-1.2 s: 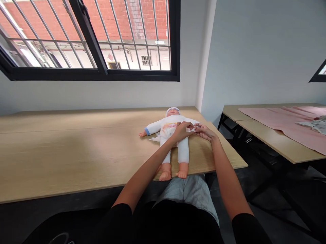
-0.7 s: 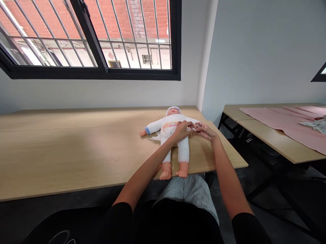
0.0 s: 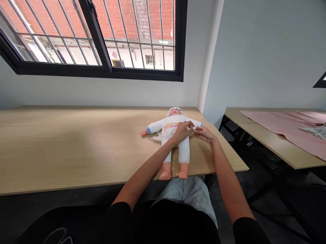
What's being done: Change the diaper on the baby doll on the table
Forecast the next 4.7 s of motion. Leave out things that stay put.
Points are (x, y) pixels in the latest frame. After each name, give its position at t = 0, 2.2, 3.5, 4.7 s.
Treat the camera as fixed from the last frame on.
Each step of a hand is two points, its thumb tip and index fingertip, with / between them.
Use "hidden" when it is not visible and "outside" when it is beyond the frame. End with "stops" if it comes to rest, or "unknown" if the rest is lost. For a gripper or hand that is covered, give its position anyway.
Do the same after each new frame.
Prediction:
left hand: (191, 128)/(194, 128) (197, 134)/(192, 130) unknown
right hand: (194, 131)/(193, 129) (187, 127)/(190, 130) (195, 126)/(194, 130) (194, 128)/(194, 131)

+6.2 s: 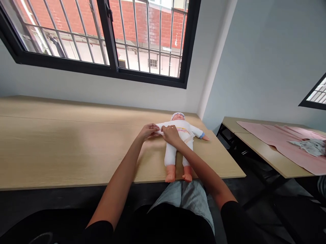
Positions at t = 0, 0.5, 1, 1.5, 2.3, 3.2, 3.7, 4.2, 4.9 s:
left hand: (161, 130)/(158, 129) (161, 132)/(159, 128) (163, 130)/(161, 126) (165, 134)/(164, 130) (159, 136)/(159, 133) (162, 132)/(159, 127) stops
right hand: (164, 135)/(162, 132) (170, 128)/(167, 123) (184, 120)/(183, 120) (197, 130)/(197, 130) (195, 131)/(195, 131) (163, 134)/(162, 131) (165, 131)/(164, 133) (165, 132)/(164, 133) (166, 130)/(167, 130)

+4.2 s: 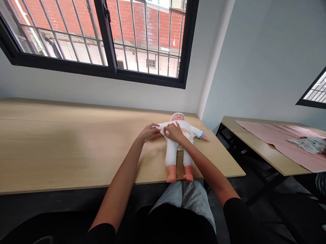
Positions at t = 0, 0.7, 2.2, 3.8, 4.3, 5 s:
left hand: (161, 130)/(159, 127) (161, 130)/(159, 126) (176, 132)/(176, 131) (157, 128)/(154, 129) (157, 128)/(153, 130) (155, 124)/(153, 127)
right hand: (165, 132)/(164, 134) (166, 130)/(167, 131) (194, 132)/(193, 133) (203, 130)/(204, 132) (201, 130)/(203, 130) (207, 129)/(203, 129)

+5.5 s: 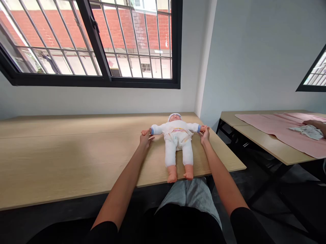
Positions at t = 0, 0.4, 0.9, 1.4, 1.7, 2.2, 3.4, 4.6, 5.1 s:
left hand: (151, 128)/(150, 131) (145, 127)/(148, 131) (144, 127)/(148, 131) (143, 130)/(148, 133) (141, 129)/(142, 134) (147, 130)/(144, 132) (152, 132)/(150, 131) (147, 131)/(144, 130) (151, 133)/(149, 134)

